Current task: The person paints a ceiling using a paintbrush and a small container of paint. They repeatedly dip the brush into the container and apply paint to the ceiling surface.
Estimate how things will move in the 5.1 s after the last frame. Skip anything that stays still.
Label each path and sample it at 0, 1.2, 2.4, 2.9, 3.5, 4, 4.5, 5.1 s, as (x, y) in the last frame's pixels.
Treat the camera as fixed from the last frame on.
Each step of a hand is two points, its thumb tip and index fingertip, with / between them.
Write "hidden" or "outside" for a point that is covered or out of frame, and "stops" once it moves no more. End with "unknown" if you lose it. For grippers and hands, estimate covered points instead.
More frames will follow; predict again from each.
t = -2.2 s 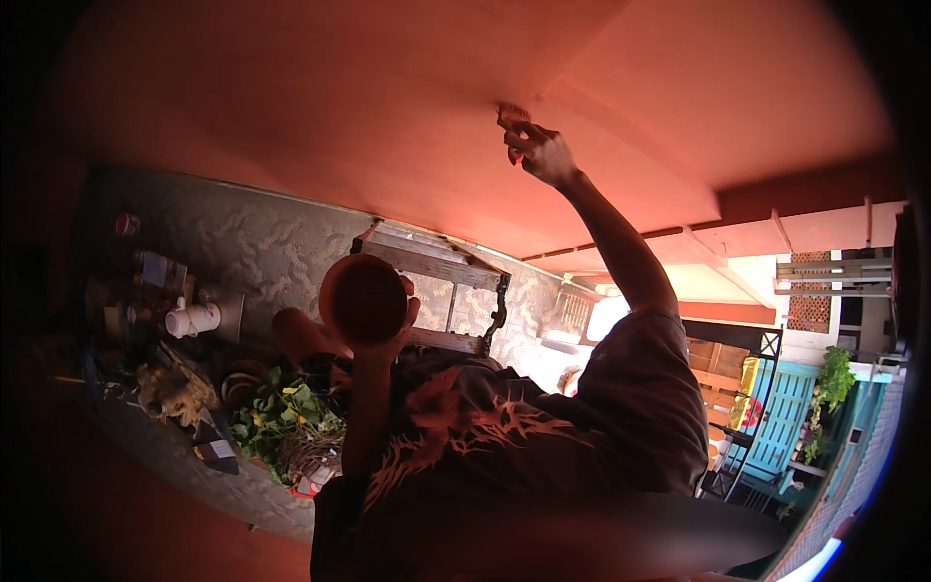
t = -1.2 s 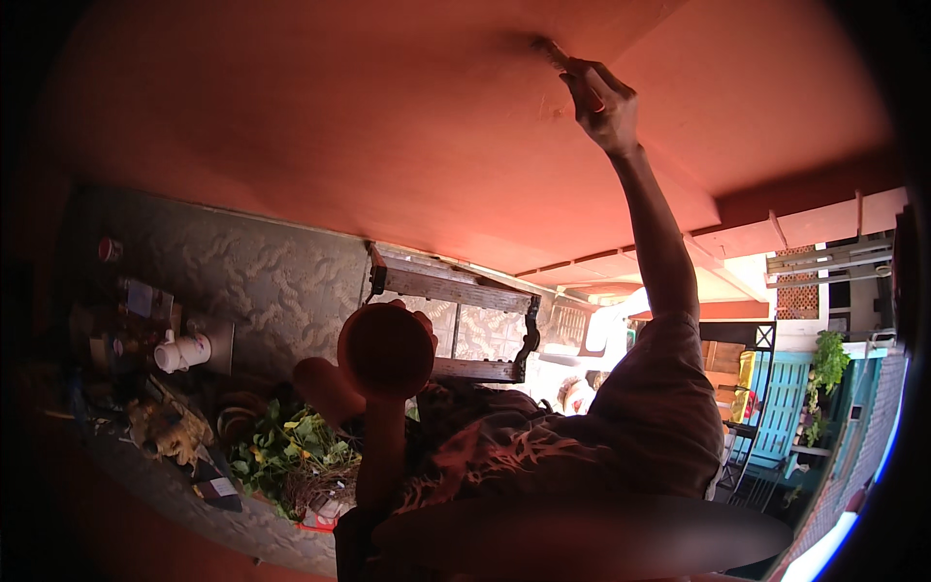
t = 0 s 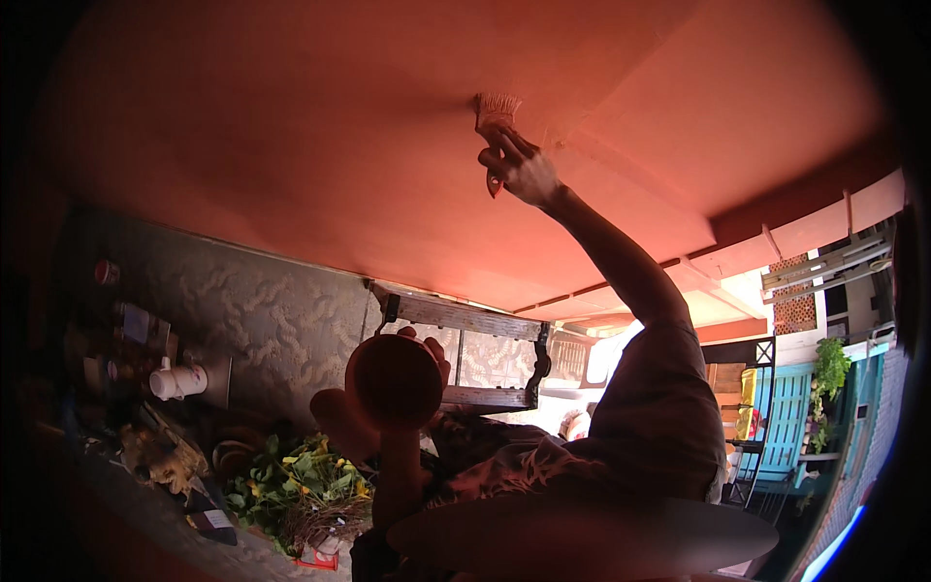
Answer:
paintbrush with orange-tipped handle: (496, 134) (666, 6) (577, 128) (740, 33) (505, 199) (548, 153) (508, 136) (461, 138)
small open paint container: (394, 381) (380, 347) (366, 338) (362, 333) (363, 339) (358, 349) (373, 368) (402, 360)
left hand: (347, 381)/(389, 333) (364, 354)/(392, 319) (349, 350)/(389, 321) (344, 350)/(390, 316) (352, 348)/(395, 320) (355, 343)/(388, 319) (353, 365)/(396, 330) (379, 361)/(392, 320)
right hand: (495, 167)/(491, 159) (666, 3)/(660, 0) (569, 158)/(568, 155) (728, 39)/(729, 24) (510, 220)/(501, 214) (543, 184)/(541, 174) (518, 145)/(507, 139) (469, 150)/(460, 148)

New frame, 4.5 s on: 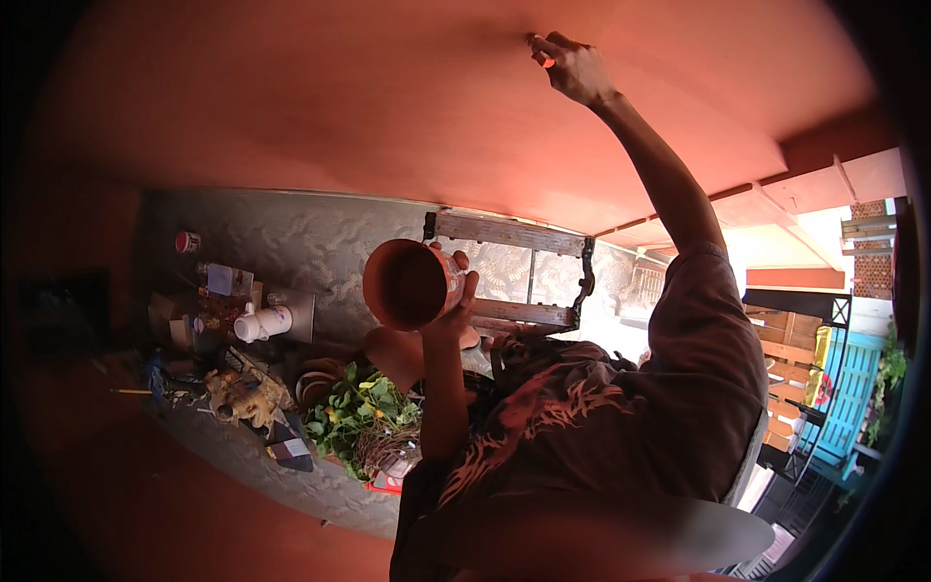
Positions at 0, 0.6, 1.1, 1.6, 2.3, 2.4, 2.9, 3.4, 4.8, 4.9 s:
paintbrush with orange-tipped handle: (540, 51) (492, 58) outside outside outside outside (450, 73) (497, 164) (500, 177) (504, 169)
small open paint container: (412, 285) (446, 278) (442, 265) (442, 254) (433, 237) (425, 240) (419, 239) (431, 247) (427, 242) (433, 235)
left hand: (393, 283)/(433, 248) (422, 279)/(436, 240) (407, 267)/(430, 232) (399, 262)/(439, 231) (394, 253)/(442, 227) (390, 257)/(440, 232) (388, 256)/(440, 231) (395, 258)/(432, 230) (390, 249)/(432, 227) (394, 246)/(449, 221)
right hand: (553, 59)/(539, 53) (503, 69)/(493, 68) outside outside outside outside (465, 82)/(453, 82) (497, 173)/(488, 167) (493, 193)/(492, 182) (499, 187)/(493, 172)

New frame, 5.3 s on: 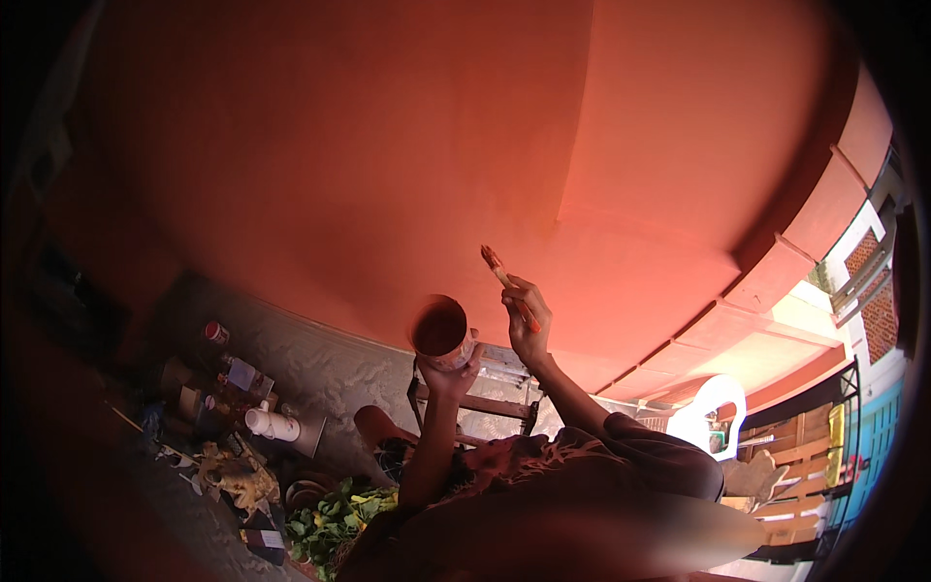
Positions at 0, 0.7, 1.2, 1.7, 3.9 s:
paintbrush with orange-tipped handle: (508, 284) (524, 331) (529, 338) (530, 344) (506, 349)
small open paint container: (441, 332) (437, 361) (436, 365) (410, 367) (395, 378)
left hand: (422, 339)/(455, 321) (423, 369)/(464, 350) (430, 369)/(466, 351) (407, 373)/(440, 351) (390, 385)/(427, 359)
right hand: (506, 297)/(506, 292) (518, 344)/(521, 342) (524, 347)/(526, 345) (526, 354)/(528, 352) (500, 363)/(504, 360)

